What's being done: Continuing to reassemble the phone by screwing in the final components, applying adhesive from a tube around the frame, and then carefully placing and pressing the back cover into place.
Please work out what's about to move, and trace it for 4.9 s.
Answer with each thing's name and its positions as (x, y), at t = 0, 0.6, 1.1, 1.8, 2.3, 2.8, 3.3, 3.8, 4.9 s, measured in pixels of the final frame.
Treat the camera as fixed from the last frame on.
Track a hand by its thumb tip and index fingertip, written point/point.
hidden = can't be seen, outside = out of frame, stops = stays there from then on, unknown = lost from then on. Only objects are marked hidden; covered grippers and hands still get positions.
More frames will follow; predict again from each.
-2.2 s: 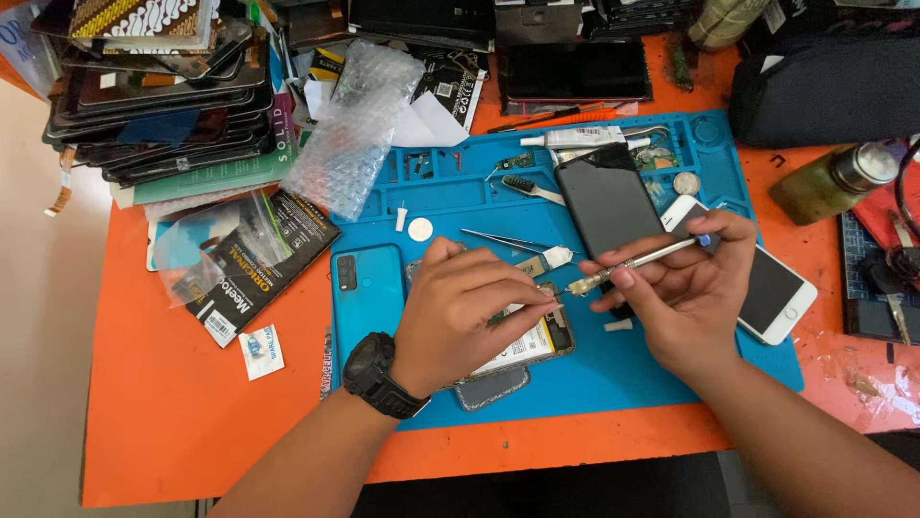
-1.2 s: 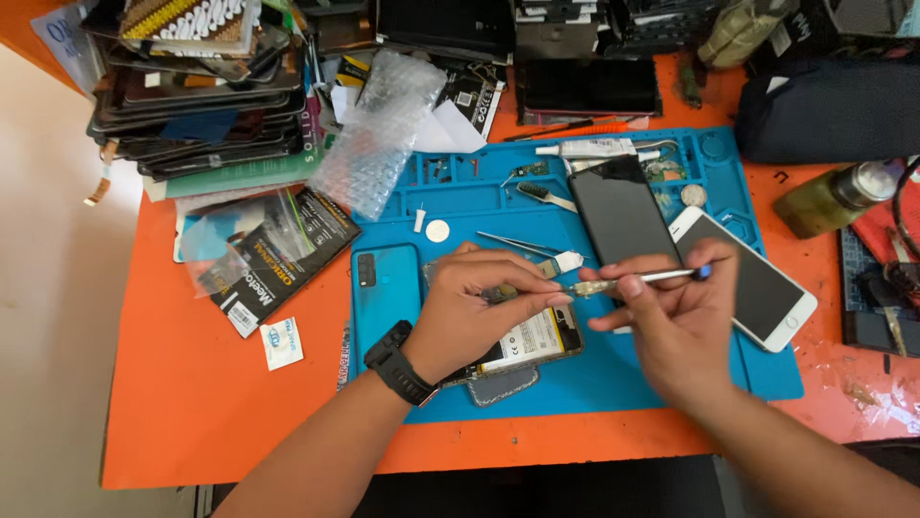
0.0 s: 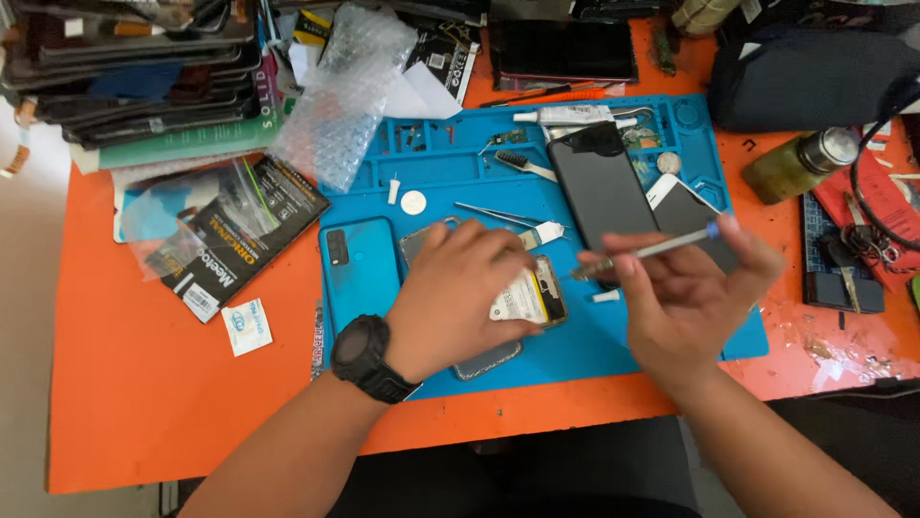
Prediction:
silver precision screwdriver with blue cap: (647, 252) (599, 271) (583, 276) (589, 271) (580, 271) (613, 246) (620, 248) (632, 244) (639, 251)
left hand: (539, 334)/(533, 265) (535, 333)/(539, 282) (533, 334)/(538, 283) (534, 331)/(540, 280) (533, 334)/(541, 282) (552, 298)/(545, 269) (552, 283)/(549, 282) (552, 283)/(549, 280) (555, 281)/(555, 278)
right hand: (624, 259)/(705, 233) (583, 285)/(637, 257) (589, 289)/(619, 262) (569, 289)/(625, 258) (558, 295)/(595, 256) (593, 263)/(663, 214) (598, 264)/(669, 219) (612, 257)/(684, 215) (623, 259)/(704, 223)

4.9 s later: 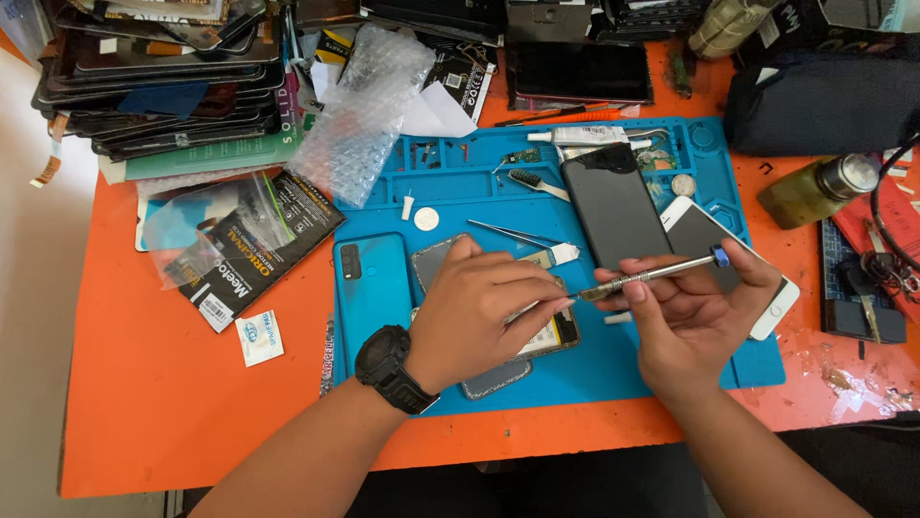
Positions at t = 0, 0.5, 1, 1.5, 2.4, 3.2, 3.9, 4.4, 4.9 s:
silver precision screwdriver with blue cap: (651, 275) (653, 284) (660, 287) (663, 286) (632, 300) (626, 298) (624, 299) (623, 300) (638, 298)
left hand: (566, 303)/(566, 299) (565, 307)/(564, 303) (567, 307)/(573, 301) (571, 310)/(570, 296) (555, 368)/(554, 315) (551, 375)/(554, 316) (551, 375)/(556, 316) (555, 374)/(568, 315) (555, 373)/(561, 316)
right hand: (634, 282)/(717, 249) (630, 288)/(720, 271) (640, 287)/(726, 274) (639, 289)/(730, 270) (614, 313)/(673, 284) (614, 309)/(668, 279) (610, 312)/(663, 281) (609, 313)/(662, 282) (624, 308)/(686, 278)

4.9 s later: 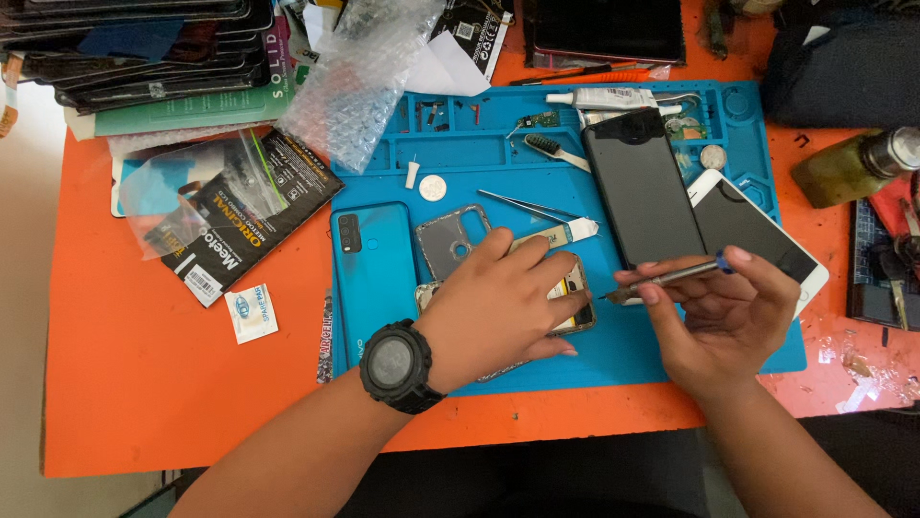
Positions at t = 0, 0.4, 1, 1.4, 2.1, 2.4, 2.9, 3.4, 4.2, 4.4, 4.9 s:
silver precision screwdriver with blue cap: (663, 279) (665, 280) (665, 280) (669, 279) (752, 293) (740, 293) (736, 293) (729, 289) (728, 297) (723, 295) (712, 267)
opened phone with exposed battery: (505, 305) (506, 305) (506, 305) (505, 306) (523, 304) stops
left hand: (565, 355)/(573, 296) (570, 357)/(573, 298) (573, 359)/(578, 298) (580, 298)/(576, 299) (592, 305)/(572, 268) (591, 302)/(566, 256) (588, 293)/(561, 254) (583, 291)/(558, 254) (585, 292)/(551, 259) (588, 300)/(556, 265) (601, 320)/(561, 207)
right hand: (645, 289)/(722, 259) (648, 288)/(726, 260) (651, 289)/(725, 260) (653, 288)/(730, 261) (727, 296)/(901, 286) (706, 291)/(873, 295) (705, 289)/(863, 301) (696, 290)/(858, 299) (697, 288)/(846, 303) (692, 287)/(833, 297) (697, 262)/(810, 253)

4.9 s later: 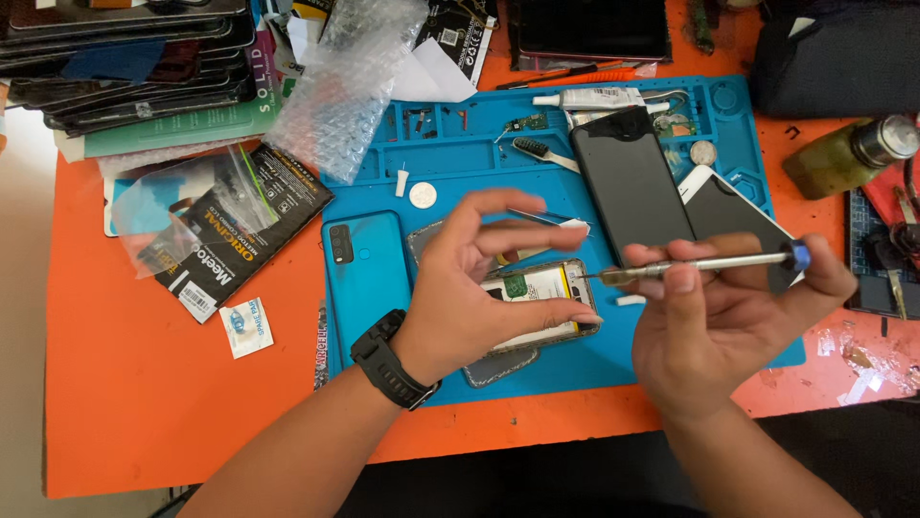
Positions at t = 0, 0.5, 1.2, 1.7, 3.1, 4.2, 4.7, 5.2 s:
silver precision screwdriver with blue cap: (700, 266) (699, 288) (674, 288) (668, 289) (650, 291) (674, 266) (663, 283) (653, 299)
left hand: (588, 325)/(543, 213) (567, 356)/(572, 303) (568, 350)/(574, 297) (566, 350)/(572, 299) (566, 347)/(572, 296) (597, 326)/(592, 288) (596, 319)/(598, 307) (587, 317)/(585, 307)
right hand: (685, 261)/(796, 249) (684, 290)/(768, 276) (653, 293)/(733, 273) (648, 296)/(726, 278) (624, 293)/(702, 281) (665, 269)/(740, 240) (639, 294)/(722, 263) (627, 309)/(711, 288)

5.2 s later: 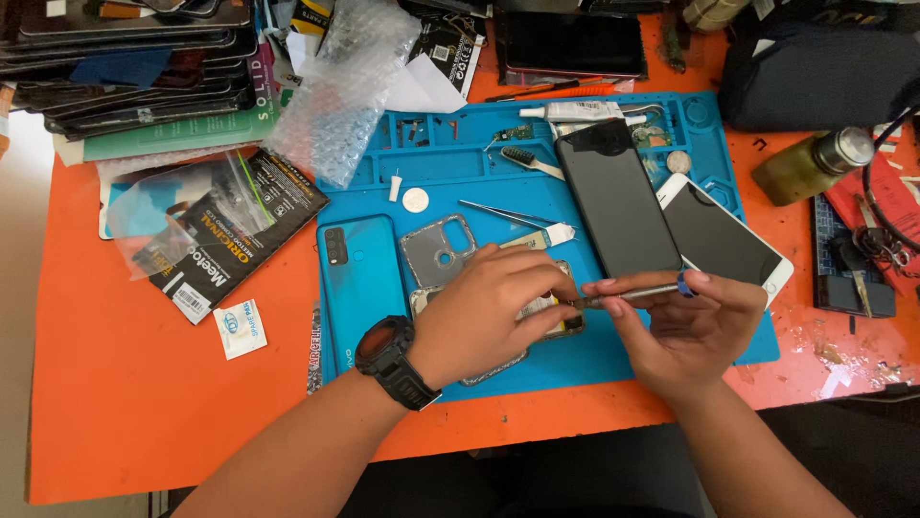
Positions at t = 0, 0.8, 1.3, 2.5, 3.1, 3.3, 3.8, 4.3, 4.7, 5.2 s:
silver precision screwdriver with blue cap: (634, 294) (667, 281) (649, 283) (676, 287) (677, 286) (672, 294) (667, 305) (703, 297) (652, 330) (652, 333)
left hand: (574, 313)/(571, 304) (568, 276)/(564, 284) (577, 281)/(581, 287) (568, 272)/(574, 284) (567, 270)/(573, 284) (563, 266)/(569, 282) (558, 260)/(569, 273) (567, 365)/(567, 284) (551, 347)/(561, 313) (547, 348)/(556, 314)
right hand: (611, 305)/(687, 280) (649, 283)/(736, 272) (629, 288)/(712, 269) (661, 284)/(758, 281) (665, 282)/(760, 283) (658, 293)/(751, 307) (649, 300)/(752, 331) (693, 291)/(790, 294) (641, 333)/(716, 332) (646, 330)/(716, 327)

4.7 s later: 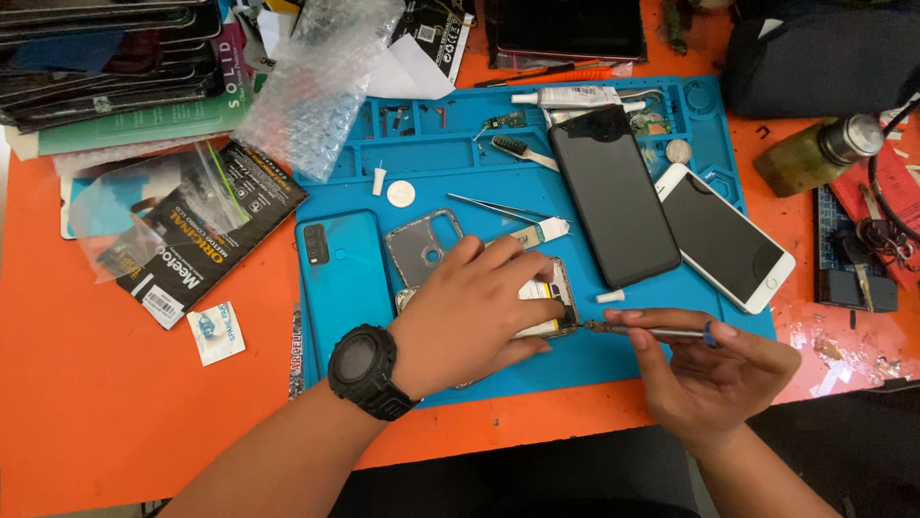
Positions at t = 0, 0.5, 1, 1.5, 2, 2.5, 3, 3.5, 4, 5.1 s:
silver precision screwdriver with blue cap: (650, 331) (649, 333) (631, 339) (628, 329) (623, 328) (651, 305) (656, 302) (650, 307) (655, 303) (644, 291)
left hand: (544, 347)/(555, 311) (540, 347)/(550, 312) (540, 345)/(550, 312) (540, 350)/(548, 310) (540, 347)/(552, 307) (563, 340)/(558, 302) (579, 325)/(578, 317) (580, 315)/(566, 317) (585, 323)/(578, 315) (583, 309)/(577, 303)
right hand: (638, 333)/(717, 335) (643, 330)/(717, 330) (629, 359)/(682, 347) (622, 335)/(667, 329) (604, 339)/(670, 325) (625, 317)/(717, 288) (625, 309)/(727, 290) (615, 309)/(715, 300) (629, 306)/(725, 290) (601, 309)/(598, 311)

